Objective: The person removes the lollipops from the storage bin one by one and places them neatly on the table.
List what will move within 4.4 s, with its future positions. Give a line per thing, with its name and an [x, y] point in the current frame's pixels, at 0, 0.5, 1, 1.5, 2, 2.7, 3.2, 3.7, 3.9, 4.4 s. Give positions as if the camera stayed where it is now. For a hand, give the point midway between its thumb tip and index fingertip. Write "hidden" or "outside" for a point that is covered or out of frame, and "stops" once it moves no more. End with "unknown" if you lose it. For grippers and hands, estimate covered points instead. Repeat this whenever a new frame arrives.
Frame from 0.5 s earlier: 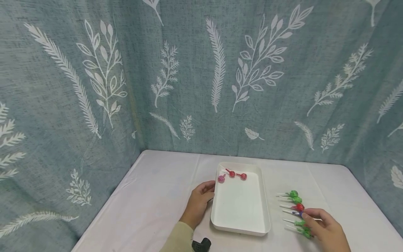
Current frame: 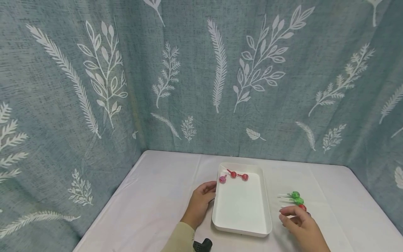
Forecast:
red lollipop: [244, 177] [244, 177] [244, 177] [244, 177] [244, 177] [244, 177] [243, 177] [244, 176] [244, 176] [233, 179]
right hand: [269, 210] [257, 195] [251, 185] [251, 179] [244, 174] [236, 169] [232, 173] [233, 174] [233, 175] [230, 179]

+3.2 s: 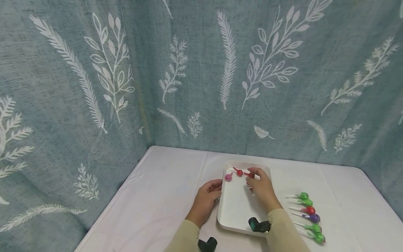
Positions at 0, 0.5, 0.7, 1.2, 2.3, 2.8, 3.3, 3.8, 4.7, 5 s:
red lollipop: [250, 176] [251, 175] [251, 175] [239, 178] [232, 188] [232, 190] [240, 182] [247, 179] [251, 173] [250, 171]
right hand: [238, 172] [239, 172] [239, 174] [236, 178] [226, 186] [222, 189] [228, 180] [237, 169] [242, 170] [241, 169]

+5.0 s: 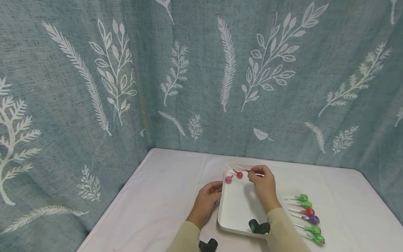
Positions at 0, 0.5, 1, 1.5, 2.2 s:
red lollipop: [250, 172] [251, 172] [255, 175] [262, 181] [275, 191]
right hand: [241, 170] [241, 170] [245, 172] [252, 178] [264, 186]

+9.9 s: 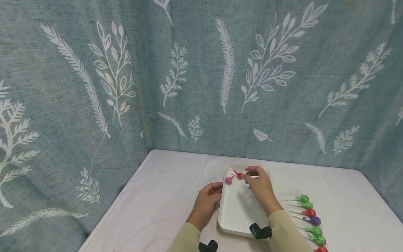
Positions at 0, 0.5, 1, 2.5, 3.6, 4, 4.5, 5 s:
red lollipop: [239, 176] [239, 175] [240, 174] [243, 177] [250, 177] [253, 179] [259, 179] [268, 184]
right hand: [236, 171] [233, 170] [229, 171] [232, 175] [239, 175] [242, 176] [247, 177] [255, 182]

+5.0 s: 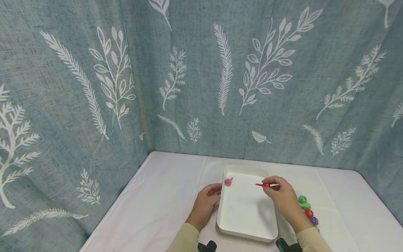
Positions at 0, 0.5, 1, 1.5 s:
red lollipop: [266, 185] [274, 192] [284, 203] [295, 213]
right hand: [253, 183] [261, 188] [270, 198] [280, 209]

